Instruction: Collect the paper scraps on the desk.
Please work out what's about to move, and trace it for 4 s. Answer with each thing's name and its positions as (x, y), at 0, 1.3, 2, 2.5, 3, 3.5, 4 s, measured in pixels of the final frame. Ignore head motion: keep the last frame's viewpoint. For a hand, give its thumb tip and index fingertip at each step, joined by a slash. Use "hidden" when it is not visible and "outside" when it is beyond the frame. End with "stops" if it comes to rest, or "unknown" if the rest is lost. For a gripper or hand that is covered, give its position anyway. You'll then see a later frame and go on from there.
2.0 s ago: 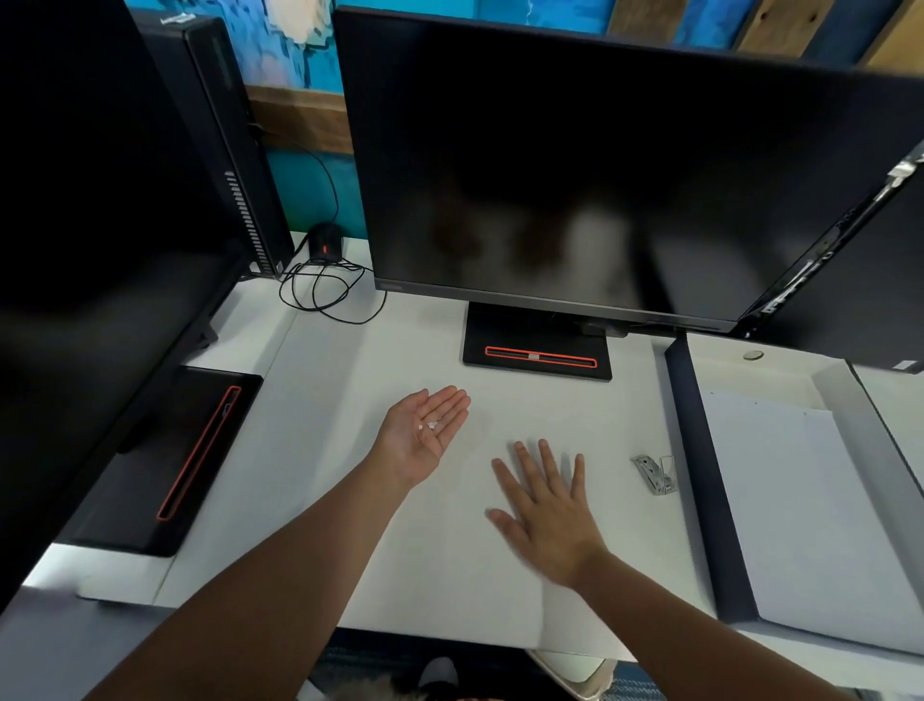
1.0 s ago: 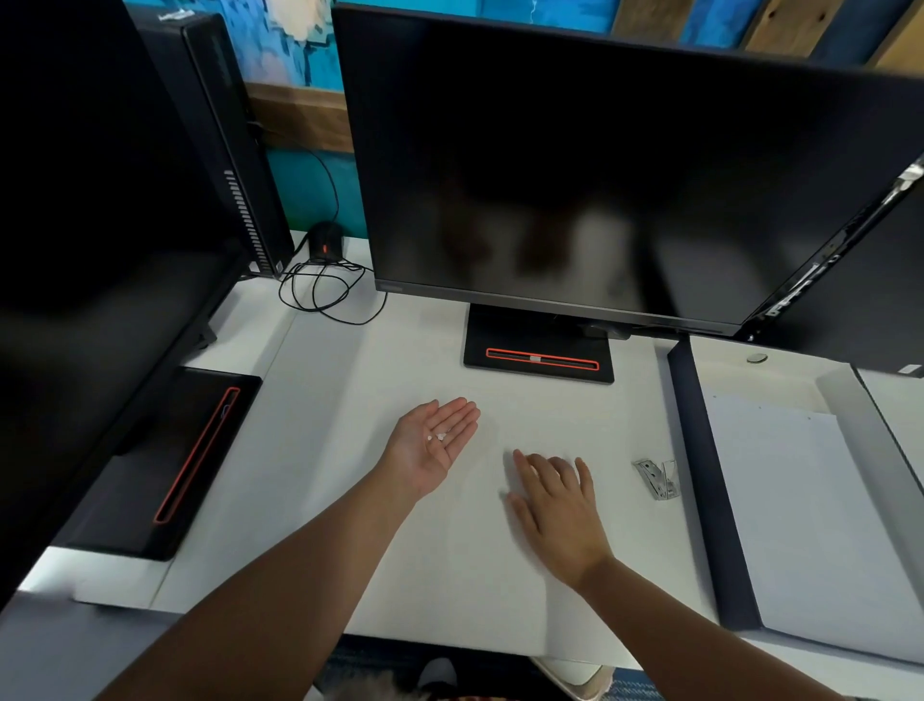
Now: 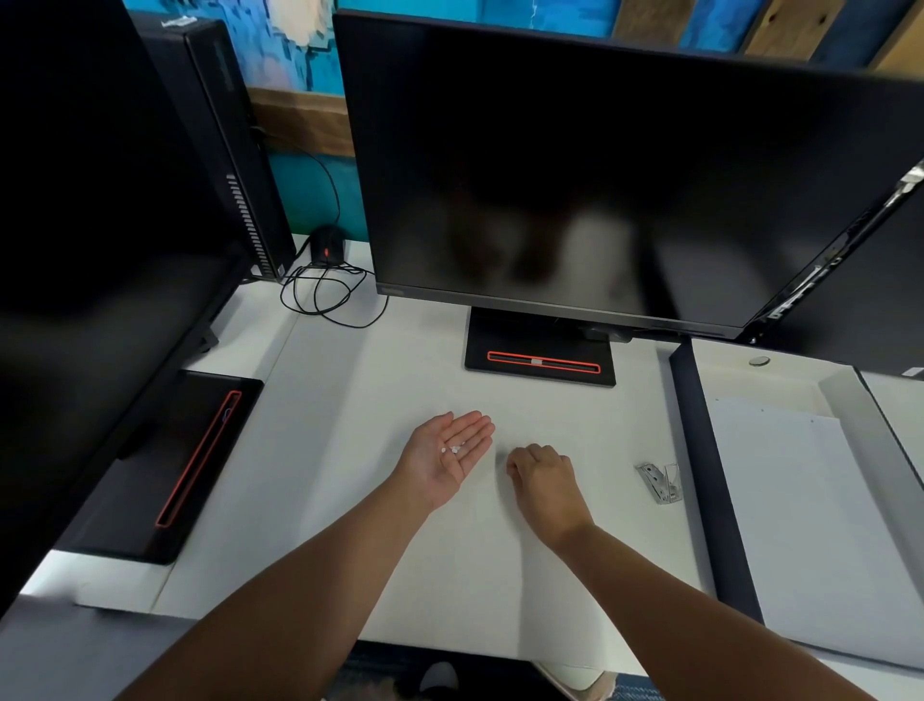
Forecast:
bunch of small white paper scraps: (452, 449) (446, 446) (451, 451) (453, 459) (457, 464) (468, 462) (452, 447)
left hand: (458, 418)/(484, 420) (452, 417)/(477, 414) (459, 421)/(484, 419) (460, 428)/(486, 426) (463, 436)/(488, 434) (470, 434)/(497, 432) (452, 422)/(478, 420)
right hand: (521, 478)/(517, 483) (537, 478)/(520, 468) (519, 475)/(508, 471) (516, 479)/(506, 477) (509, 457)/(501, 458) (499, 452)/(490, 446) (543, 489)/(521, 471)

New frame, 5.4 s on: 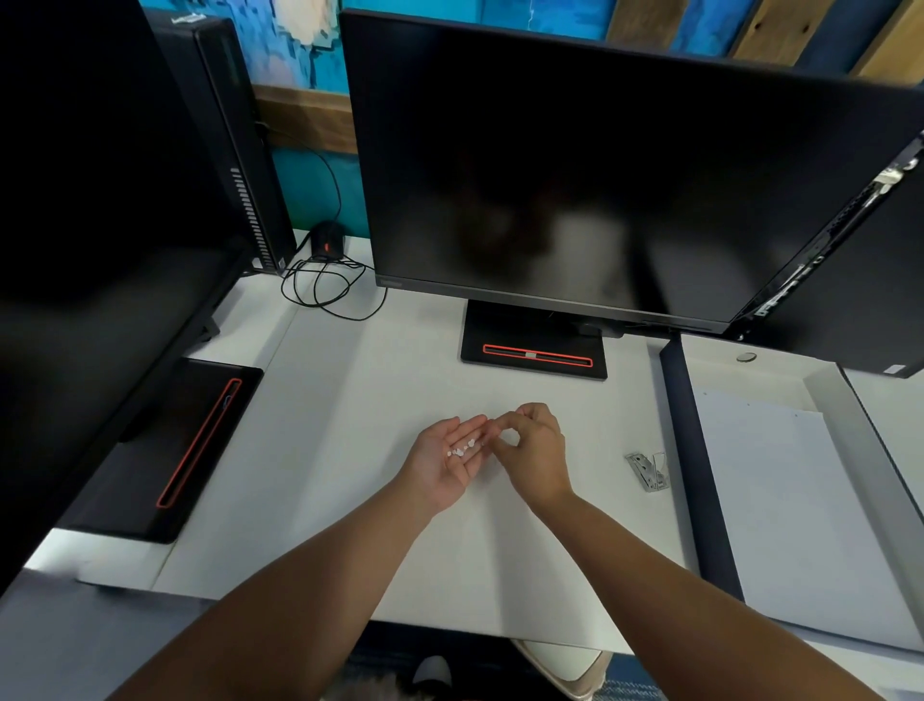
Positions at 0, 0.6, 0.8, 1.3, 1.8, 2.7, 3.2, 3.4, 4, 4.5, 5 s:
bunch of small white paper scraps: (463, 449) (449, 442) (449, 442) (448, 441) (452, 438) (463, 441) (468, 451) (474, 453) (445, 453) (440, 456) (449, 463)
left hand: (463, 423)/(490, 422) (450, 416)/(475, 418) (450, 417)/(476, 418) (449, 416)/(474, 416) (454, 413)/(479, 413) (462, 416)/(486, 415) (467, 425)/(493, 425) (473, 428)/(498, 429) (441, 428)/(465, 426) (436, 432)/(460, 427) (445, 438)/(470, 433)
right hand: (491, 435)/(485, 432) (527, 496)/(509, 471) (516, 475)/(506, 450) (503, 460)/(494, 456) (509, 465)/(505, 475) (494, 429)/(480, 431) (493, 434)/(484, 435) (501, 432)/(484, 432) (546, 491)/(521, 472) (513, 466)/(499, 459) (514, 462)/(508, 470)

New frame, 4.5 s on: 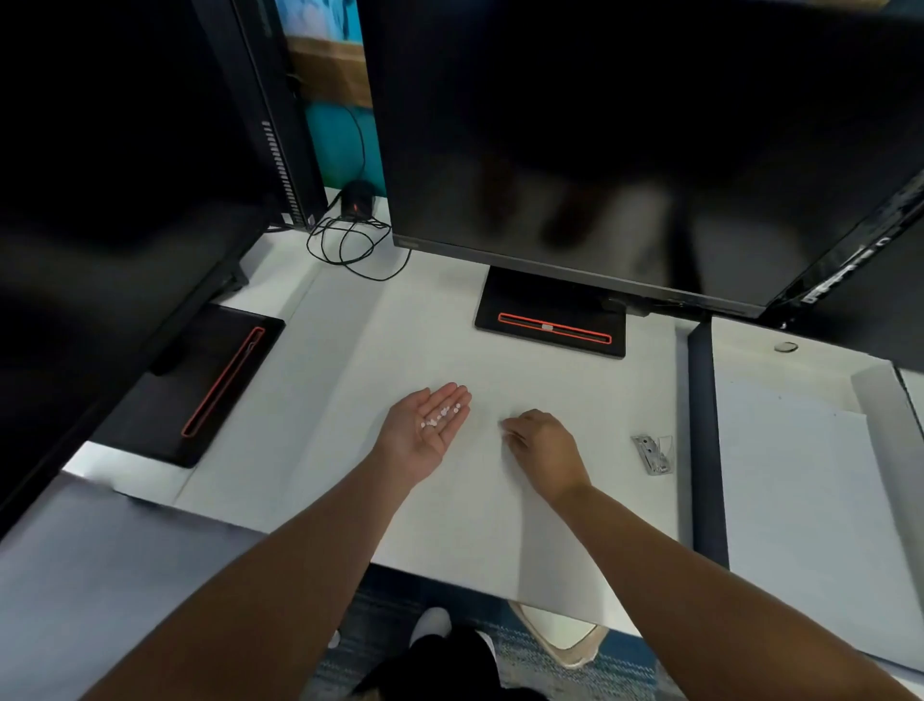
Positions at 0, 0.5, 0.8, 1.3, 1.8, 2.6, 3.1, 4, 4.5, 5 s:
bunch of small white paper scraps: (439, 416) (448, 424) (446, 425) (447, 430) (470, 428) (431, 421) (445, 423) (455, 426) (457, 431) (421, 421)
left hand: (438, 393)/(462, 391) (445, 400)/(470, 398) (442, 402)/(468, 400) (443, 406)/(469, 406) (466, 403)/(492, 404) (425, 400)/(450, 395) (441, 400)/(465, 395) (450, 401)/(475, 399) (451, 407)/(476, 406) (416, 397)/(440, 393)
right hand: (513, 435)/(500, 427) (514, 430)/(507, 438) (522, 441)/(507, 433) (515, 419)/(508, 424) (508, 408)/(492, 408) (524, 446)/(495, 430) (499, 435)/(487, 428) (484, 401)/(475, 405) (481, 409)/(478, 410) (531, 457)/(502, 431)

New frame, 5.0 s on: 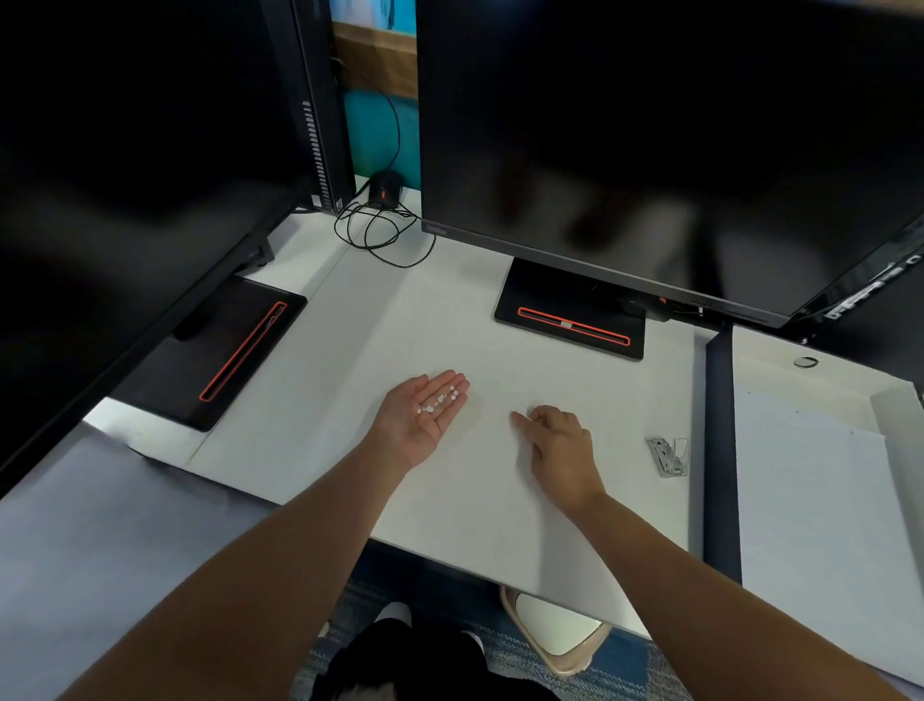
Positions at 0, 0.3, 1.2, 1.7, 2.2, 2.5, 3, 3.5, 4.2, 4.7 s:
bunch of small white paper scraps: (437, 403) (414, 396) (376, 392) (365, 388) (391, 394) (406, 400) (425, 403) (461, 407) (492, 407) (469, 405)
left hand: (434, 379)/(458, 378) (409, 374)/(433, 369) (367, 371)/(392, 363) (356, 367)/(382, 359) (386, 371)/(411, 367) (403, 377)/(429, 373) (422, 381)/(445, 376) (458, 383)/(482, 380) (492, 382)/(516, 383) (470, 377)/(496, 382)
right hand: (543, 450)/(516, 422) (512, 454)/(509, 433) (446, 445)/(465, 392) (421, 452)/(432, 394) (398, 446)/(405, 395) (440, 432)/(443, 395) (489, 428)/(495, 395) (546, 415)/(587, 387) (534, 436)/(534, 419) (531, 446)/(535, 430)

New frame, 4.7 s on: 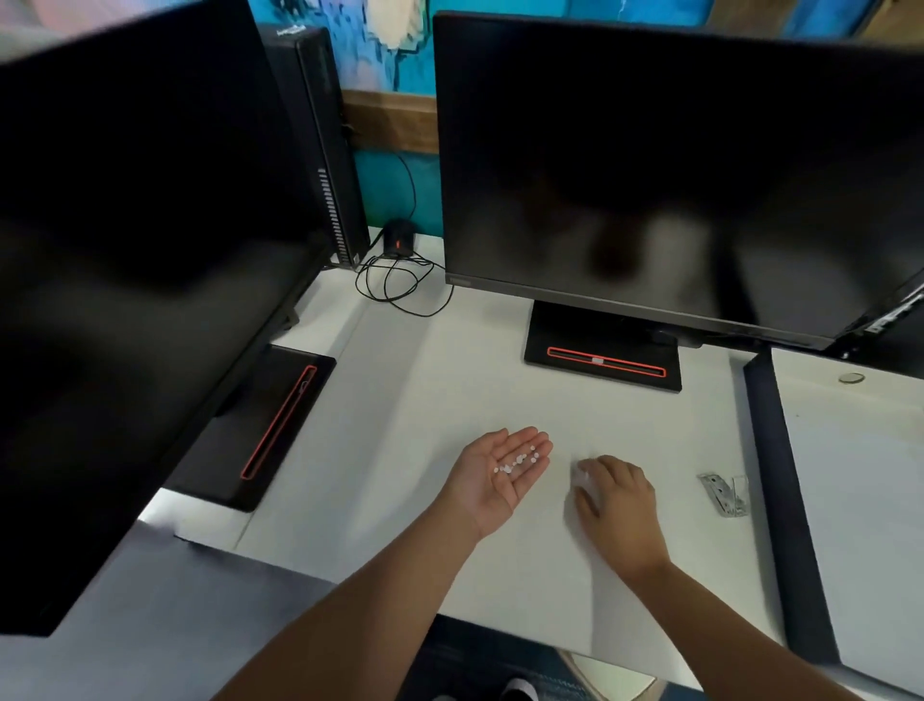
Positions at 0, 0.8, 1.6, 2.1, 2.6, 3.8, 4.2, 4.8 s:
bunch of small white paper scraps: (517, 463) (443, 449) (440, 437) (464, 431) (465, 456) (674, 700) outside (606, 675)
left hand: (515, 433)/(542, 436) (440, 422)/(465, 421) (436, 413)/(460, 409) (458, 405)/(484, 404) (460, 427)/(487, 427) (699, 665)/(728, 699) outside (618, 659)/(624, 670)
right hand: (581, 496)/(582, 477) (473, 430)/(471, 395) (460, 415)/(449, 373) unknown

